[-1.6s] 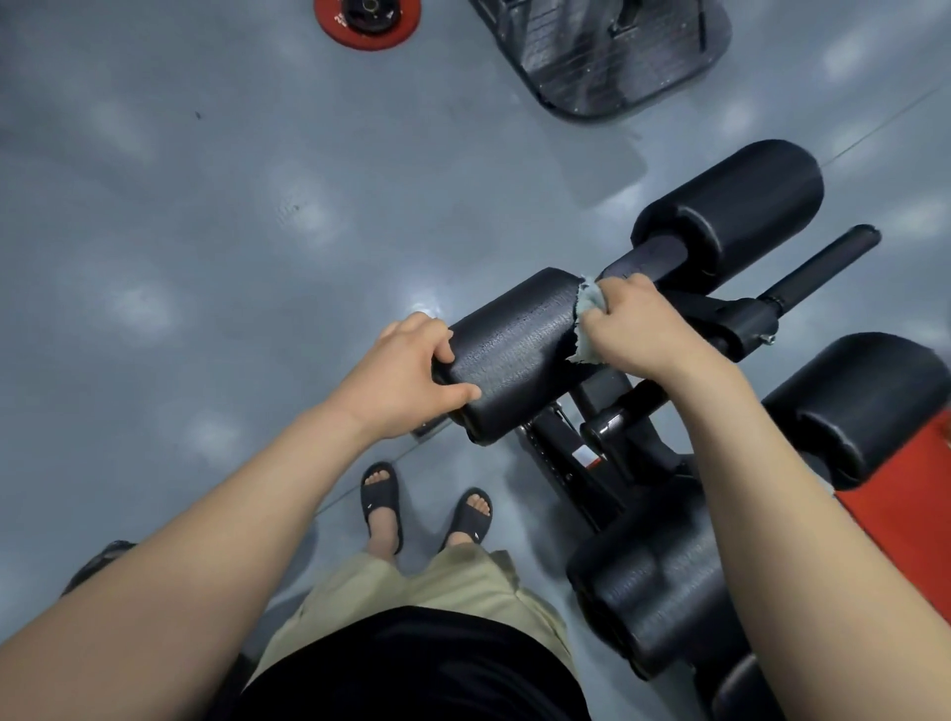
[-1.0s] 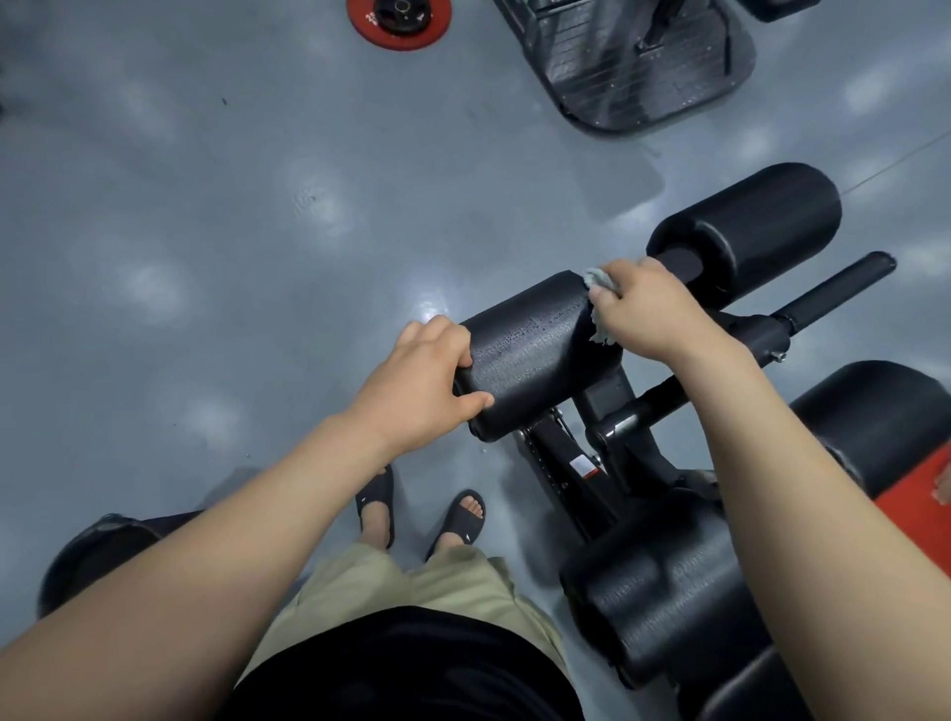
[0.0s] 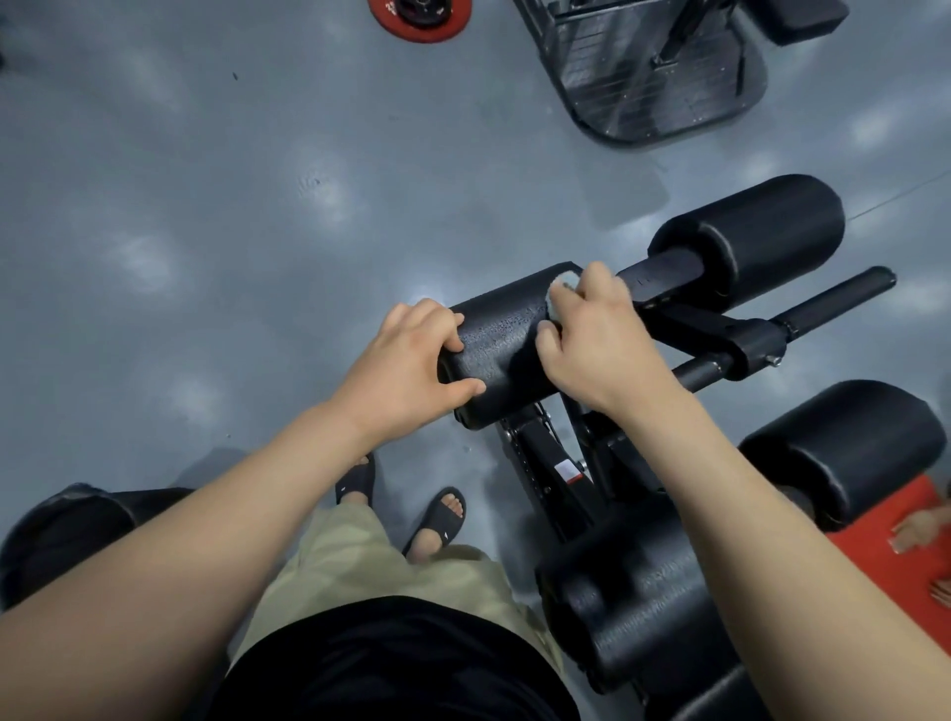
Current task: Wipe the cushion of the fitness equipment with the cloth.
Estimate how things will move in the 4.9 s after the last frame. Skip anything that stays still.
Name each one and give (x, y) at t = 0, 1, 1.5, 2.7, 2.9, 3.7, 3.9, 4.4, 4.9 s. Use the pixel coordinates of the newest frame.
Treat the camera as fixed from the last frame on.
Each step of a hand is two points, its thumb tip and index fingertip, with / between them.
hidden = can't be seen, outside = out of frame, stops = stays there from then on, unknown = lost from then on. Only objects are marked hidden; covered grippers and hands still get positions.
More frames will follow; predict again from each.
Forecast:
small pale grey-blue cloth: (562, 287) (522, 305) (524, 307) (511, 330) (502, 325) (498, 331) (442, 353) (476, 357) (523, 325)
left hand: (479, 390)/(456, 351) (476, 392)/(454, 356) (471, 387)/(455, 353) (437, 383)/(452, 352) (419, 370)/(437, 332) (391, 373)/(436, 339) (390, 368)/(435, 339) stops
right hand: (552, 320)/(563, 323) (532, 315)/(533, 323) (526, 334)/(535, 315) (522, 334)/(499, 288) (511, 339)/(496, 316) (506, 342)/(493, 325) (458, 386)/(447, 375) (479, 384)/(485, 358) (524, 345)/(524, 329)

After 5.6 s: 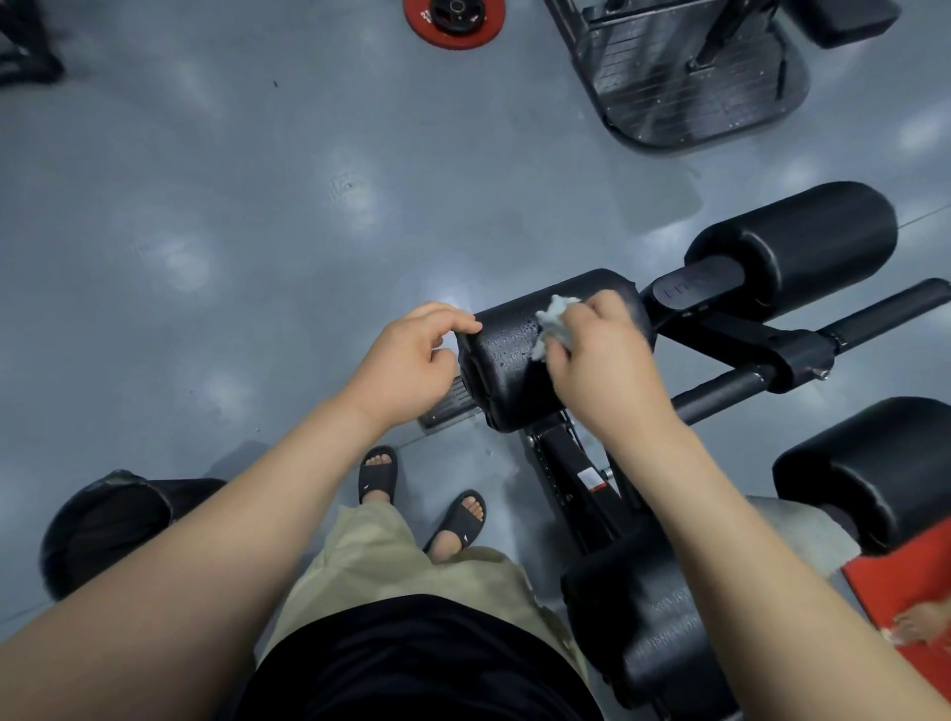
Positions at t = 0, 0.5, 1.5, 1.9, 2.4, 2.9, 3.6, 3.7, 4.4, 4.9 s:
small pale grey-blue cloth: (551, 324) (496, 346) (479, 357) (492, 365) (513, 358) (486, 383) (508, 355) (519, 358) (634, 305) (639, 306)
left hand: (433, 352)/(479, 331) (423, 353)/(473, 332) (424, 361)/(475, 336) (419, 360)/(474, 335) (422, 358)/(474, 336) (420, 359)/(476, 335) (449, 346)/(479, 345) (472, 348)/(478, 349) (501, 363)/(477, 341) (501, 360)/(478, 337)
right hand: (562, 337)/(568, 334) (503, 369)/(495, 355) (490, 373)/(471, 361) (501, 370)/(497, 377) (511, 381)/(524, 370) (510, 386)/(472, 367) (513, 376)/(504, 353) (530, 371)/(514, 343) (644, 308)/(634, 303) (637, 327)/(648, 324)

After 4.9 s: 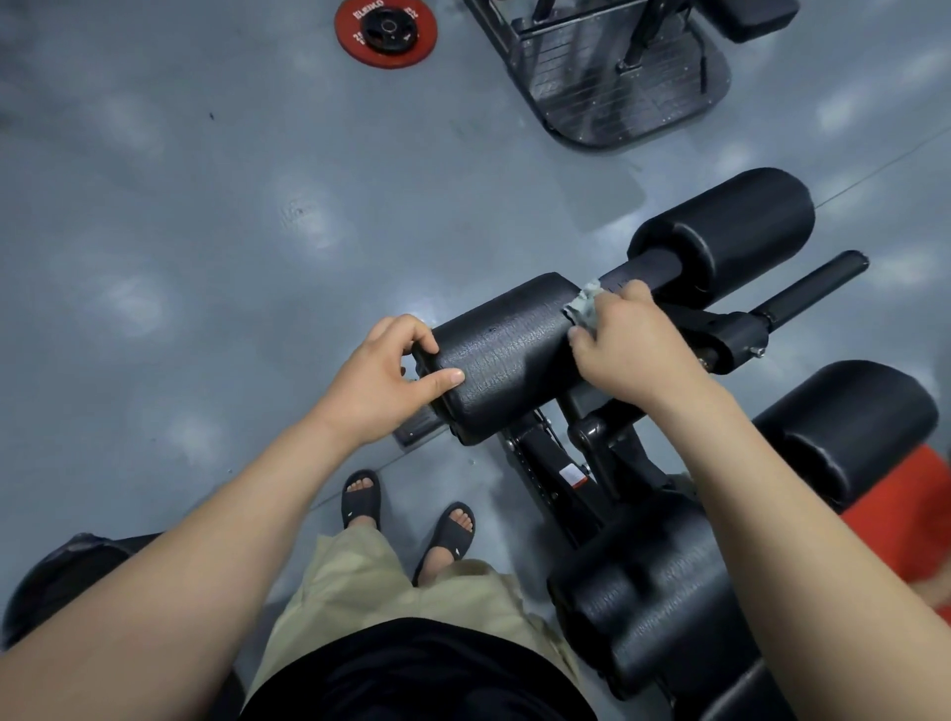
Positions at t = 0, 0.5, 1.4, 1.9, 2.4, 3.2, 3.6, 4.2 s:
small pale grey-blue cloth: (584, 306) (568, 295) (567, 299) (550, 302) (538, 343) (539, 319) (517, 349) (493, 344)
left hand: (457, 374)/(431, 354) (457, 378)/(435, 357) (474, 404)/(448, 377) (476, 408)/(450, 382) (481, 413)/(456, 385) (477, 412)/(452, 385) (471, 413)/(443, 370) (462, 413)/(430, 340)
right hand: (585, 326)/(596, 322) (587, 305)/(577, 260) (585, 303)/(582, 293) (572, 313)/(574, 316) (551, 338)/(543, 317) (545, 335)/(548, 321) (522, 348)/(520, 304) (508, 336)/(512, 354)

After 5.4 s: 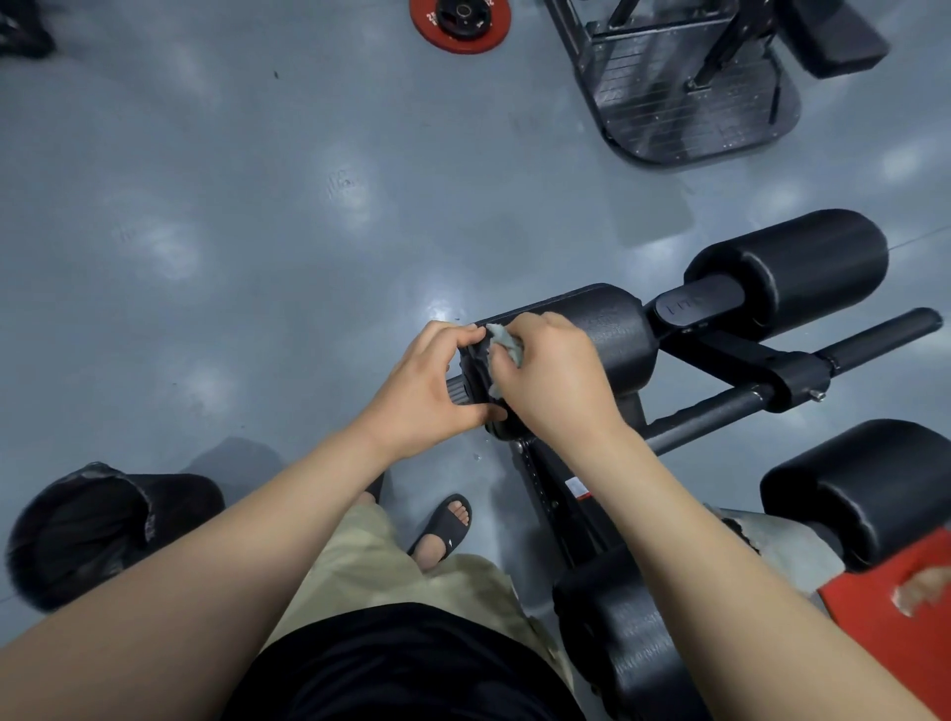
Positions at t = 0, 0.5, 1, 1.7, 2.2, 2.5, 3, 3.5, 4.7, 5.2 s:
small pale grey-blue cloth: (502, 346) (559, 344) (579, 336) (632, 313) (632, 315) (606, 324) (619, 317) (610, 318) (536, 331) (543, 336)
left hand: (502, 412)/(481, 334) (506, 418)/(482, 337) (509, 399)/(483, 341) (511, 413)/(490, 350) (513, 418)/(492, 354) (514, 417)/(492, 353) (514, 416)/(493, 353) (512, 416)/(491, 353) (512, 420)/(491, 355) (486, 382)/(472, 327)
right hand: (505, 343)/(515, 346) (547, 349)/(565, 317) (579, 342)/(596, 323) (641, 302)/(645, 286) (635, 303)/(635, 290) (610, 309)/(611, 297) (623, 300)/(627, 302) (612, 297)/(616, 314) (535, 342)/(536, 325) (543, 337)/(546, 328)

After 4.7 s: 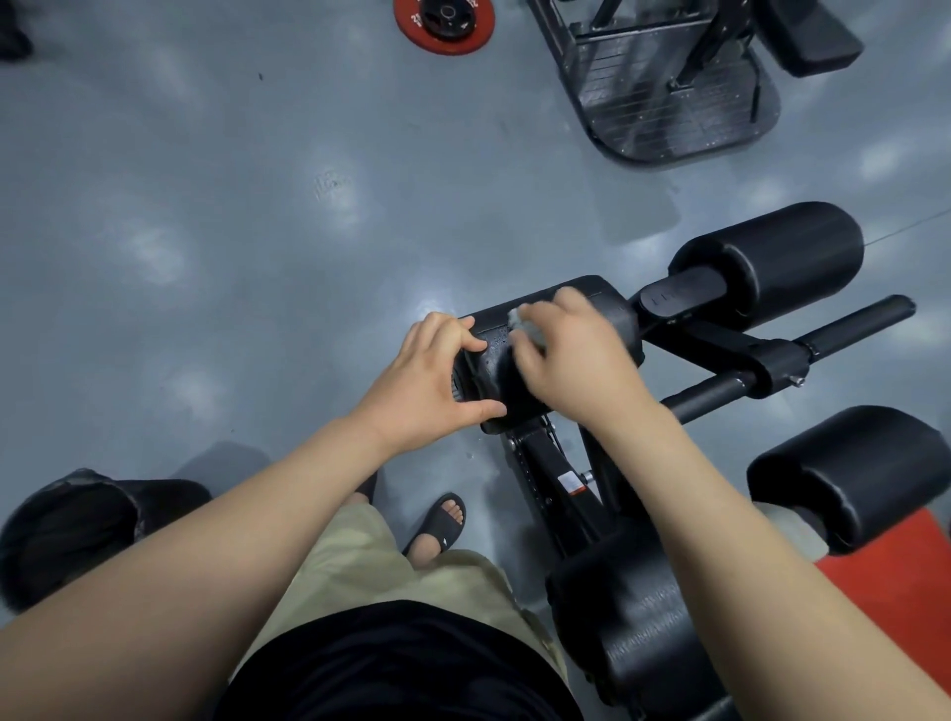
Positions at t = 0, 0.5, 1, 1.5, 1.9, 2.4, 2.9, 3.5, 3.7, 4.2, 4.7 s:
small pale grey-blue cloth: (523, 324) (531, 329) (484, 356) (500, 343) (490, 353) (506, 365) (551, 344) (513, 343) (508, 348) (513, 347) (550, 336)
left hand: (501, 412)/(479, 349) (475, 375)/(461, 322) (443, 373)/(463, 326) (412, 368)/(459, 329) (412, 364)/(461, 335) (412, 369)/(464, 340) (416, 366)/(465, 347) (439, 374)/(470, 337) (426, 358)/(467, 325) (412, 360)/(466, 332) (415, 357)/(466, 333)
right hand: (522, 334)/(523, 318) (530, 329)/(533, 321) (485, 362)/(467, 341) (504, 346)/(494, 333) (502, 362)/(488, 348) (507, 345)/(500, 319) (535, 345)/(547, 325) (514, 341)/(515, 327) (509, 347)/(507, 331) (525, 351)/(517, 339) (554, 316)/(554, 306)

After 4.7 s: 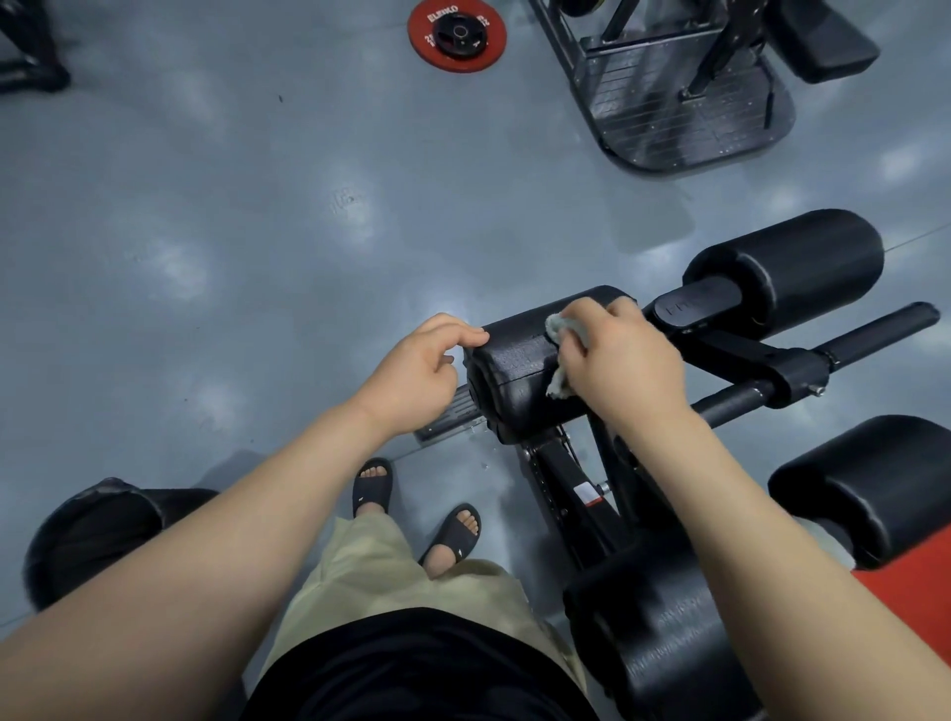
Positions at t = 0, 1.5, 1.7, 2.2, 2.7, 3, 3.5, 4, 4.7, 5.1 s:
small pale grey-blue cloth: (563, 346) (633, 334) (637, 337) (629, 298) (628, 335) (602, 327) (575, 326) (577, 334) (608, 340) (589, 351)
left hand: (431, 368)/(481, 345) (506, 367)/(483, 347) (506, 364)/(482, 347) (516, 385)/(489, 357) stops
right hand: (567, 327)/(568, 317) (654, 310)/(651, 288) (649, 334)/(648, 333) (646, 303)/(623, 285) (647, 328)/(631, 301) (613, 327)/(603, 319) (584, 343)/(578, 332) (592, 341)/(582, 315) (613, 324)/(609, 318) (598, 346)/(585, 322)

